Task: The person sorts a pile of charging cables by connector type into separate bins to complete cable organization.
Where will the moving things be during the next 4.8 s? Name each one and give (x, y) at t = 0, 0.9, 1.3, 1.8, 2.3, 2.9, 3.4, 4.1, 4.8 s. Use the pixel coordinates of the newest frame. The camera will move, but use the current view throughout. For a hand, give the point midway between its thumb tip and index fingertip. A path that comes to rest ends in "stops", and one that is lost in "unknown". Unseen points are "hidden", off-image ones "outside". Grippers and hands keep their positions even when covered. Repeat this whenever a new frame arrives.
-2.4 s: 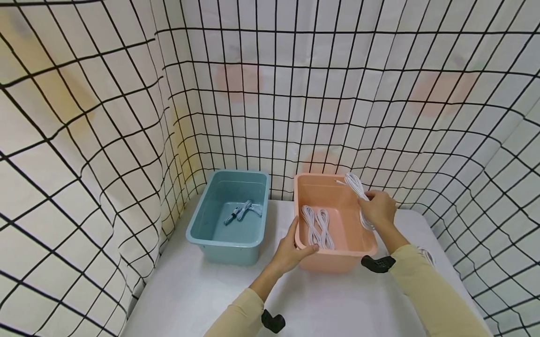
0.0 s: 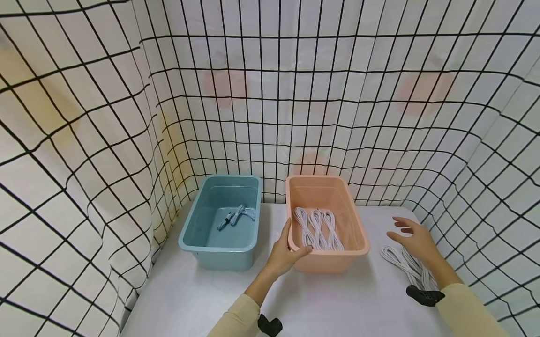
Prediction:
coiled white cable: (419, 267) (419, 267) (422, 265) (423, 266) (425, 265) (421, 252) (412, 243) (394, 223) (376, 205)
right hand: (393, 224) (409, 262) (426, 268) (428, 269) (430, 264) (423, 251) (413, 243) (396, 226) (379, 208)

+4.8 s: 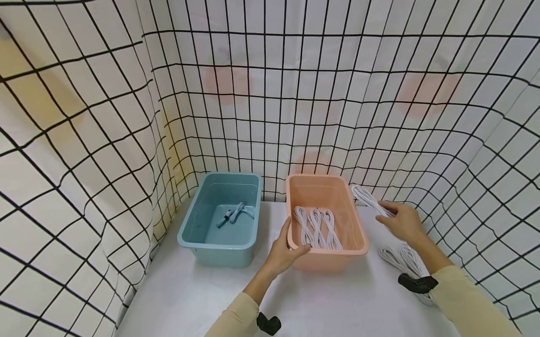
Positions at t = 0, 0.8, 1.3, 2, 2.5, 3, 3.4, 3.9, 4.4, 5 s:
coiled white cable: (377, 206) (352, 196) (341, 192) (306, 224) stops
right hand: (380, 209) (355, 198) (344, 195) (326, 191) (324, 197) (334, 198) (347, 200) (362, 204) (374, 208) (394, 220)

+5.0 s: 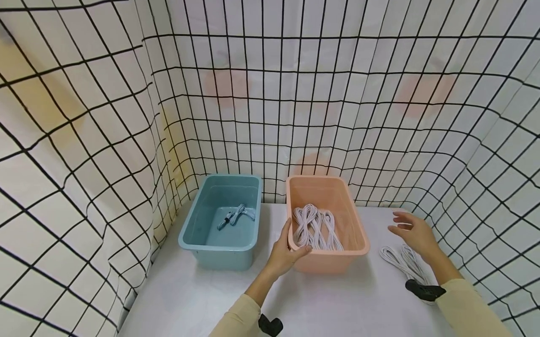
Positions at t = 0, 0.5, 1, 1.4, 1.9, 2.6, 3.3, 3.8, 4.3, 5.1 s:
coiled white cable: (417, 266) (417, 266) (417, 266) (417, 266) (419, 266) (419, 264) (413, 250) (411, 240) (410, 226) (382, 200)
right hand: (393, 219) (408, 237) (416, 262) (414, 272) (428, 273) (427, 271) (422, 256) (421, 245) (420, 232) (393, 207)

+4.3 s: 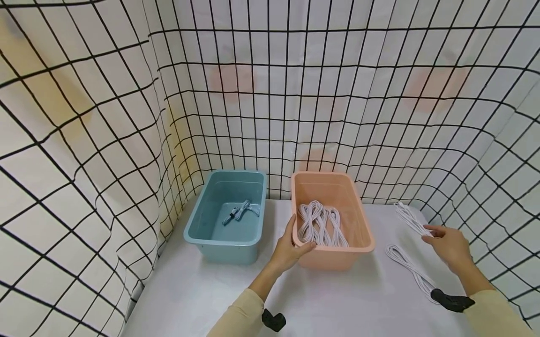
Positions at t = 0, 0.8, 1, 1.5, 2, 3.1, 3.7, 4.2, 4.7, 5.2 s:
coiled white cable: (418, 225) (389, 197) (377, 194) (354, 186) (338, 185) (306, 219) stops
right hand: (428, 231) (400, 205) (389, 200) (366, 193) (347, 191) (337, 190) (346, 190) (355, 192) (363, 197) (376, 203)

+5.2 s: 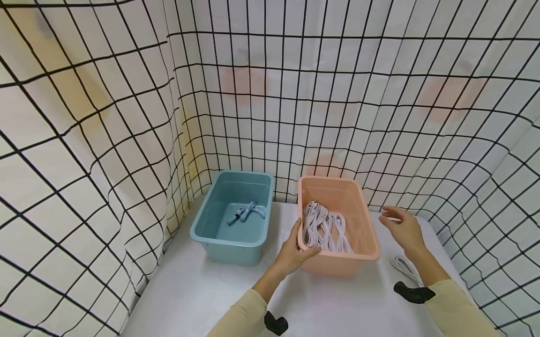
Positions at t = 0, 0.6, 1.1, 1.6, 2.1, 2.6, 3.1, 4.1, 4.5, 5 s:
coiled white cable: (411, 274) (411, 274) (411, 274) (425, 285) (425, 284) (426, 279) (429, 276) (439, 254) (443, 241) (432, 222)
right hand: (384, 210) (405, 230) (420, 259) (425, 286) (425, 286) (429, 279) (433, 275) (435, 249) (434, 237) (414, 219)

